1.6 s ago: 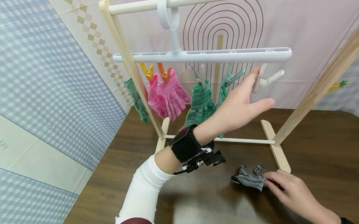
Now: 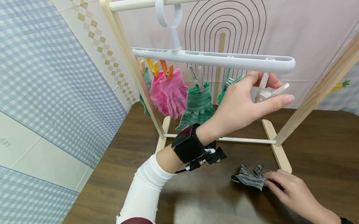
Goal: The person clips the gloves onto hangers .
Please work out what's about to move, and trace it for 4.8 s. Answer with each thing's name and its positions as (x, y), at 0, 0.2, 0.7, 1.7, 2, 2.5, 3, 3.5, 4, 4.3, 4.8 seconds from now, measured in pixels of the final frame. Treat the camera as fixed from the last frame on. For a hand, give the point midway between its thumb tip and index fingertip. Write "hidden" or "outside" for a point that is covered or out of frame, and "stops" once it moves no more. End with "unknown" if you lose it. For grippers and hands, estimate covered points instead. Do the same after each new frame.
white plastic clip hanger: (204, 58) (205, 58) (204, 59) (188, 60) (186, 60) stops
gray and black striped glove: (250, 178) (250, 178) (250, 178) (248, 173) (247, 173) (246, 169) (250, 164) (250, 158) (246, 153) (246, 152) (245, 154)
left hand: (280, 94) (281, 93) (281, 93) (256, 101) (254, 102) (251, 102) (249, 102) (247, 104) stops
right hand: (265, 182) (265, 181) (265, 181) (263, 176) (263, 175) (261, 170) (261, 161) (263, 157) (261, 152) (259, 148) (259, 148)

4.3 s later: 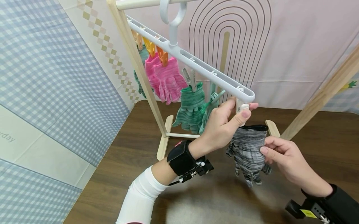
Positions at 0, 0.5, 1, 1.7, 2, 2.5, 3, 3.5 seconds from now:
gray and black striped glove: (248, 152) (247, 155) (247, 159) (246, 159) (245, 156) (243, 152) (242, 151) (244, 146)
left hand: (251, 106) (252, 107) (250, 108) (250, 111) (249, 111) (251, 115) (249, 118) (248, 117)
right hand: (262, 149) (262, 149) (259, 150) (258, 149) (257, 146) (255, 142) (255, 142) (257, 140)

